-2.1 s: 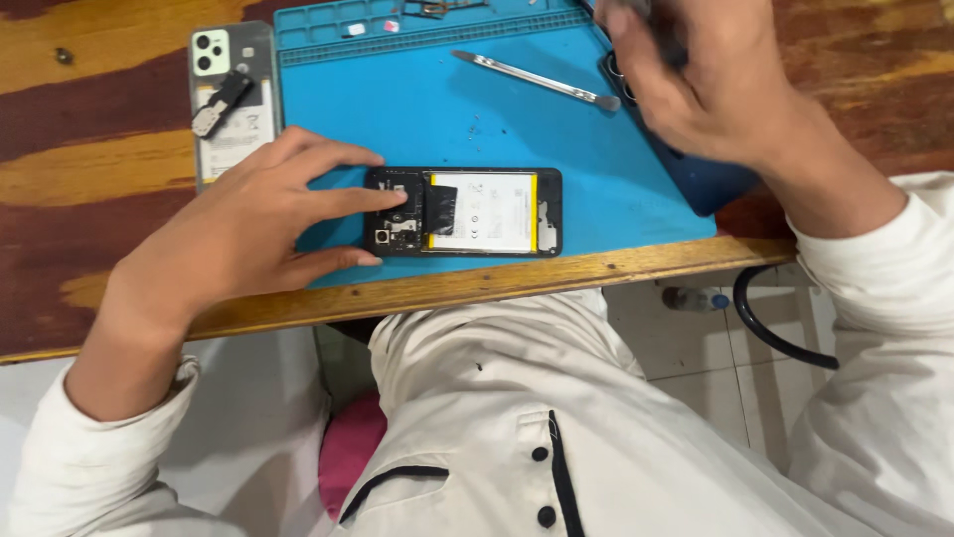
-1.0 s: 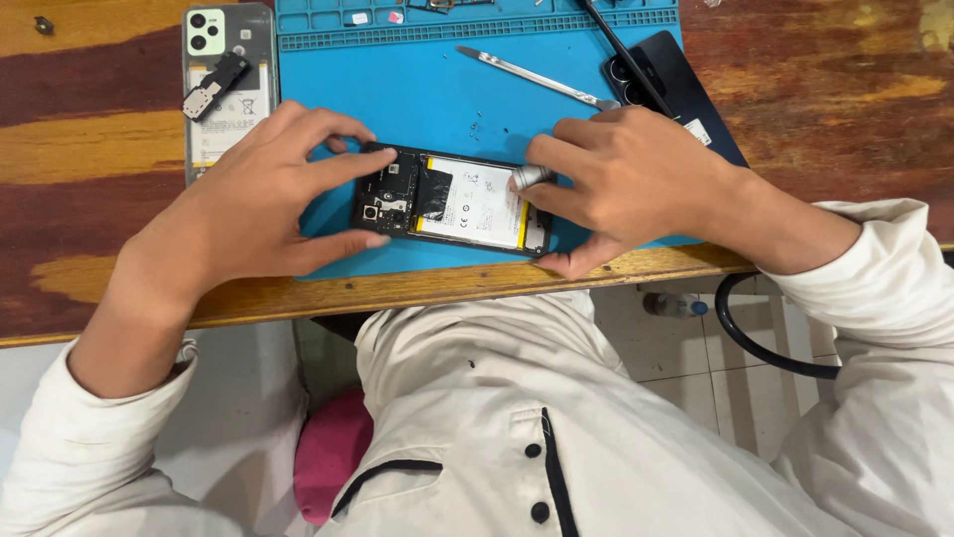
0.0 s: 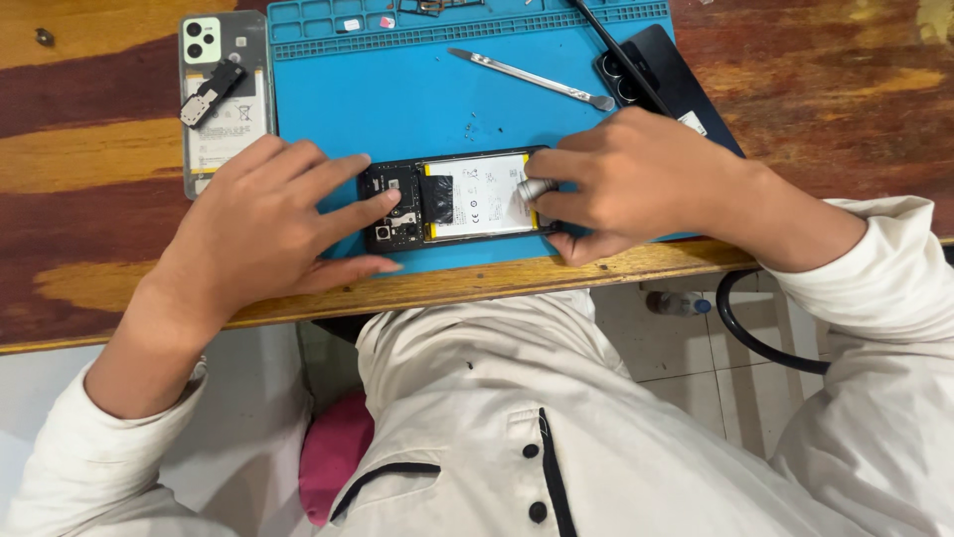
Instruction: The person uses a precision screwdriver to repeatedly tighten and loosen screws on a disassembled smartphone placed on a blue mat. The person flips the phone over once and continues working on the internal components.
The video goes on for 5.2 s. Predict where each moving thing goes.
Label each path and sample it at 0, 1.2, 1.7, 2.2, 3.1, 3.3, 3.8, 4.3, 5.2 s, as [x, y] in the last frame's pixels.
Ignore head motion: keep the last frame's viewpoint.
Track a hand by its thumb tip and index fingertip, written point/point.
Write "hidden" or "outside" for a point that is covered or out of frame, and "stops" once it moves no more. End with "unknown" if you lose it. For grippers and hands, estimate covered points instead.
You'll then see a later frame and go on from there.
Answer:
gray precision screwdriver: [540, 191] [637, 63] [647, 41] [648, 79] [583, 103] [581, 104] [579, 103] [569, 115] [666, 58]
left hand: [388, 268]/[387, 200] [421, 47]/[426, 6] [454, 50]/[434, 40] outside/[437, 28] [466, 49]/[461, 76] [461, 39]/[461, 73] [468, 58]/[465, 87] [444, 57]/[449, 88] [556, 125]/[541, 118]
right hand: [562, 229]/[571, 203] [597, 49]/[558, 26] [584, 24]/[571, 3] [601, 87]/[608, 49] [541, 118]/[549, 75] [535, 122]/[547, 80] [536, 119]/[547, 79] [531, 131]/[541, 91] [617, 77]/[752, 3]

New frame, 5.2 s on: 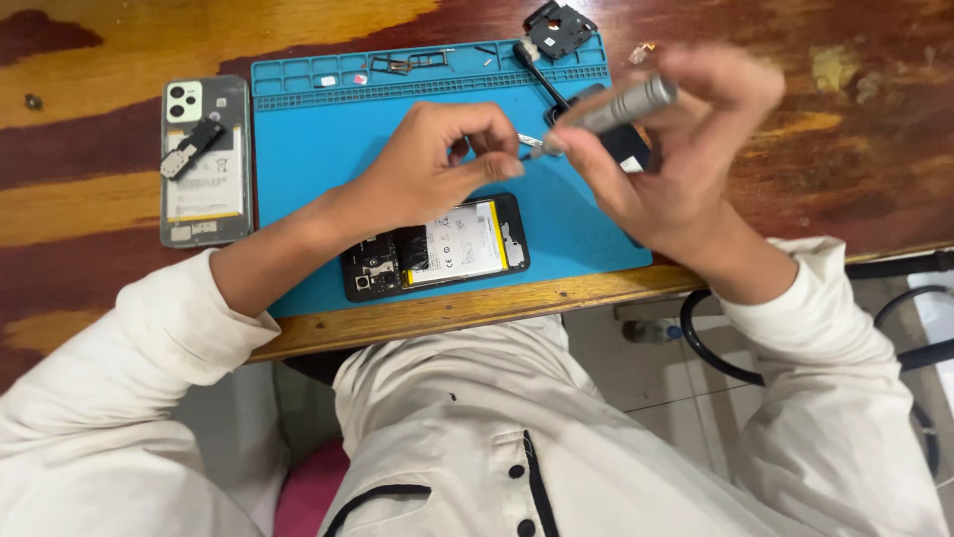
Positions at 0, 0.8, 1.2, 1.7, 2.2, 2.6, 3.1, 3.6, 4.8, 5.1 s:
gray precision screwdriver: [608, 115] [627, 151] [607, 155] [592, 152] [571, 126] [573, 151] [574, 153] [575, 155] [518, 167] [519, 174]
left hand: [521, 172]/[507, 166] [495, 150]/[499, 167] [491, 169]/[494, 182] [485, 176]/[487, 193] [472, 193]/[474, 207] [477, 188]/[475, 204] [472, 185]/[476, 201] [490, 191]/[478, 197] [482, 173]/[488, 163] [391, 136]/[395, 123]
right hand: [569, 130]/[671, 71] [596, 163]/[720, 131] [578, 173]/[697, 134] [563, 164]/[667, 110] [550, 150]/[628, 72] [556, 169]/[643, 108] [555, 170]/[645, 116] [549, 179]/[643, 96] [516, 196]/[523, 142] [535, 201]/[531, 159]

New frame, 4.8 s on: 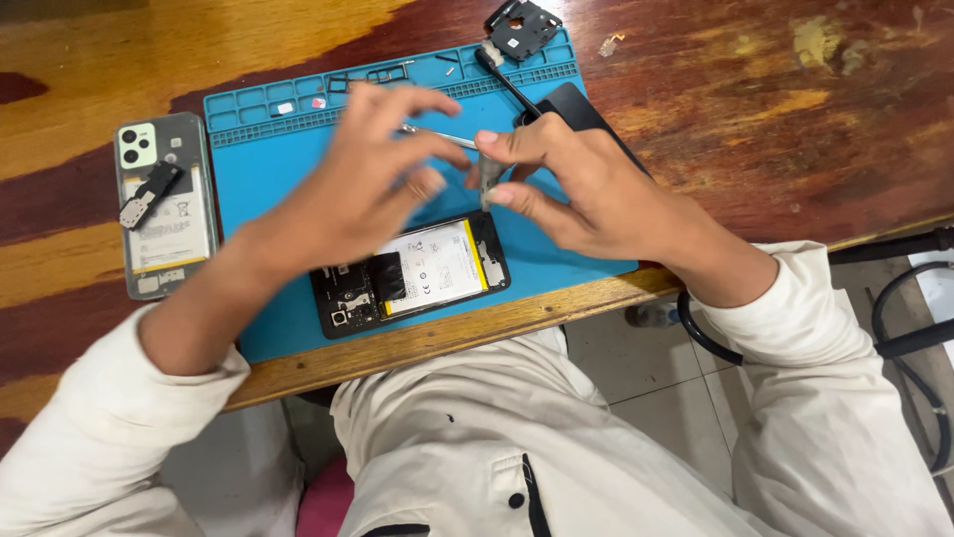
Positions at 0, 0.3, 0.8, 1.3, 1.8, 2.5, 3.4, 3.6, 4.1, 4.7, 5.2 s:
disassembled black smartphone: [411, 276] [411, 276] [411, 276] [411, 276] [428, 264] [394, 193] [404, 256] [405, 260] [410, 254] [399, 261] [399, 261]
gray precision screwdriver: [489, 172] [489, 180] [505, 161] [530, 128] [526, 117] [560, 68] [590, 58] [583, 63] [508, 105] [499, 80] [507, 100]
left hand: [454, 180]/[461, 167] [357, 150]/[360, 136] [395, 193]/[398, 165] [447, 316]/[439, 217] [428, 316]/[410, 247] [394, 190]/[372, 178] [416, 286]/[445, 239] [435, 293]/[452, 245] [456, 307]/[468, 247] [440, 78]/[448, 68] [446, 106]/[466, 112]
right hand: [491, 201]/[490, 146] [510, 205]/[499, 163] [509, 200]/[520, 140] [519, 150]/[554, 86] [515, 143]/[545, 68] [552, 93]/[585, 26] [551, 56]/[574, 13] [543, 72]/[562, 35] [510, 121]/[485, 107] [497, 90]/[480, 73] [472, 117]/[475, 104]

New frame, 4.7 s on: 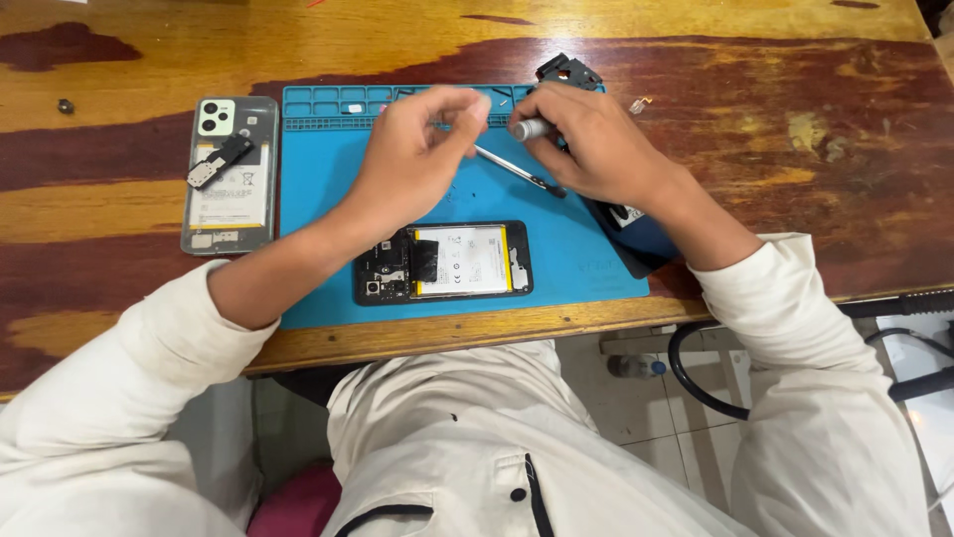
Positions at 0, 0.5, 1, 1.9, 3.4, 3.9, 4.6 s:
gray precision screwdriver: [537, 130] [543, 147] [539, 123] [553, 140] [553, 123] [530, 138] [523, 140]
left hand: [490, 118]/[494, 112] [489, 143]/[503, 152] [483, 152]/[487, 173] [446, 149]/[443, 169] [454, 167]/[454, 180] [477, 206]/[473, 204] [488, 208]/[487, 206]
right hand: [532, 138]/[521, 121] [509, 157]/[515, 146] [499, 164]/[516, 130] [547, 143]/[575, 112] [538, 137]/[602, 76] [509, 165]/[558, 89] [506, 163]/[540, 85]

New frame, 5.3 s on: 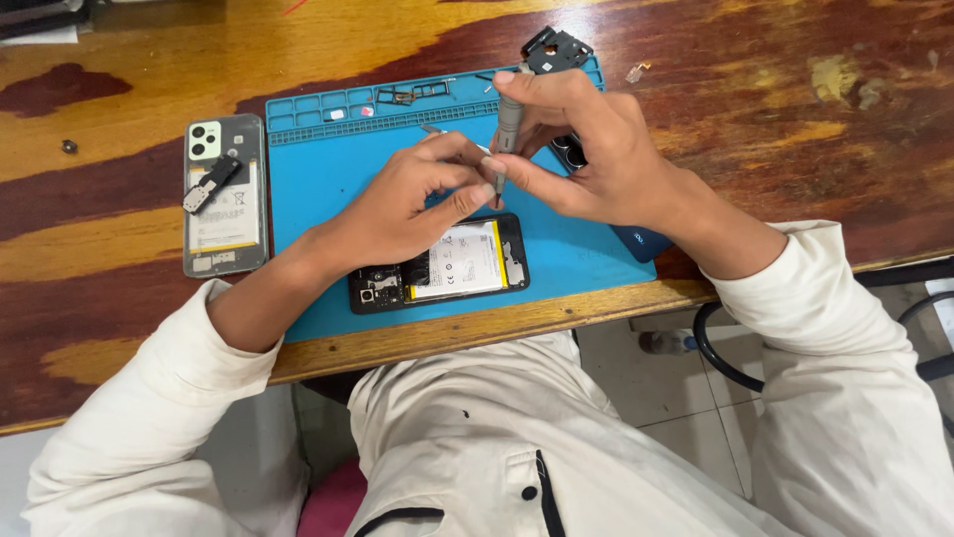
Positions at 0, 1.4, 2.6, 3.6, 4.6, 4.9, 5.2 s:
gray precision screwdriver: [507, 136] [505, 167] [507, 162] [513, 139] stops
left hand: [488, 197]/[493, 206] [448, 164]/[463, 166] [434, 190]/[434, 174] [462, 197]/[463, 183] [436, 113]/[447, 143] stops
right hand: [495, 163]/[503, 79] [505, 196]/[503, 143] [521, 189]/[513, 142] [518, 161]/[523, 112] [528, 144]/[559, 106] [530, 144]/[567, 112] [528, 145]/[567, 113]

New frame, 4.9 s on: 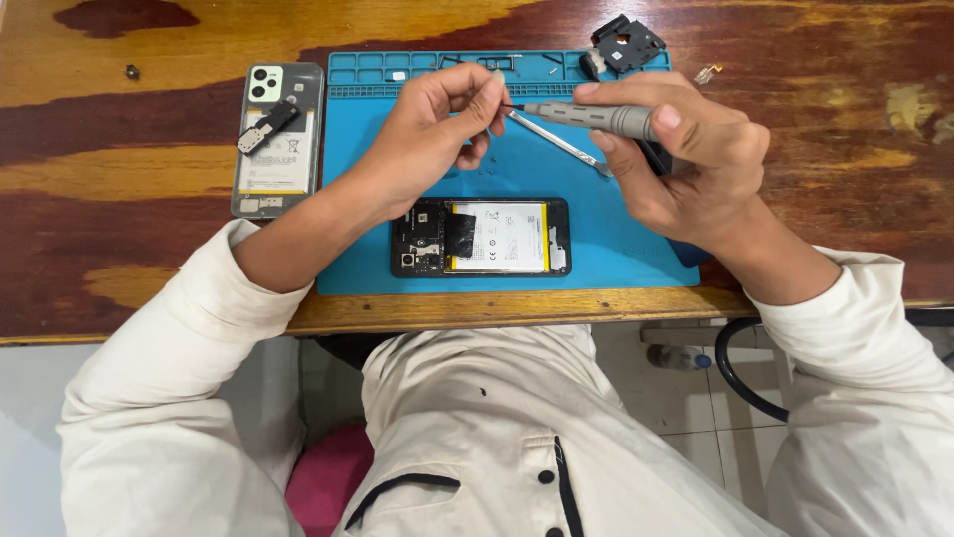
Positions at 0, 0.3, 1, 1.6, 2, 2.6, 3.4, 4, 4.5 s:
gray precision screwdriver: [592, 116] [591, 116] [592, 109] [587, 113] [589, 115] [471, 134] [436, 151] [425, 157] [435, 145]
left hand: [499, 84]/[503, 118] [497, 84]/[500, 118] [492, 92]/[492, 121] [495, 89]/[494, 118] [494, 117]/[489, 136] [427, 178]/[434, 178] [407, 147]/[420, 158] [513, 134]/[532, 111] [535, 145]/[521, 126]
right hand: [597, 132]/[661, 98] [595, 132]/[659, 100] [600, 124]/[671, 88] [599, 128]/[663, 87] [597, 128]/[660, 97] [491, 139]/[505, 100] [447, 178]/[439, 137] [472, 154]/[425, 143] [443, 160]/[426, 115]

